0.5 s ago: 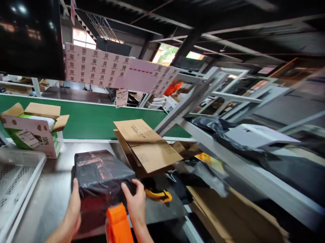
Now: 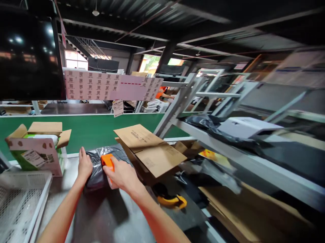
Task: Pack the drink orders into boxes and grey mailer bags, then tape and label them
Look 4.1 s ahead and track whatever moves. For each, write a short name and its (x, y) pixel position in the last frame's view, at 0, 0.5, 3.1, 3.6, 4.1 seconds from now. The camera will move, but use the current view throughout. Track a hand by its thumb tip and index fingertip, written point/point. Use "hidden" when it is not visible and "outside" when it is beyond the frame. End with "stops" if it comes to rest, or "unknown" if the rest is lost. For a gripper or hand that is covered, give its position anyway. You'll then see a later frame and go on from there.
grey mailer bag parcel: (104, 167) (101, 152) (119, 172) (117, 173) (115, 175)
orange tape dispenser: (108, 163) (106, 153) hidden hidden hidden
left hand: (87, 156)/(83, 148) (99, 160)/(97, 150) (84, 173)/(79, 174) (93, 189)/(91, 193) unknown
right hand: (108, 166)/(112, 163) (108, 161)/(110, 156) unknown

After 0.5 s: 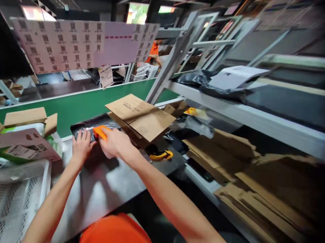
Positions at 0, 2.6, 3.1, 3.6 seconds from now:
grey mailer bag parcel: (94, 134) (117, 147) (115, 149) (113, 151)
left hand: (95, 140)/(91, 131) (83, 155)/(78, 157) (95, 166)/(94, 169) unknown

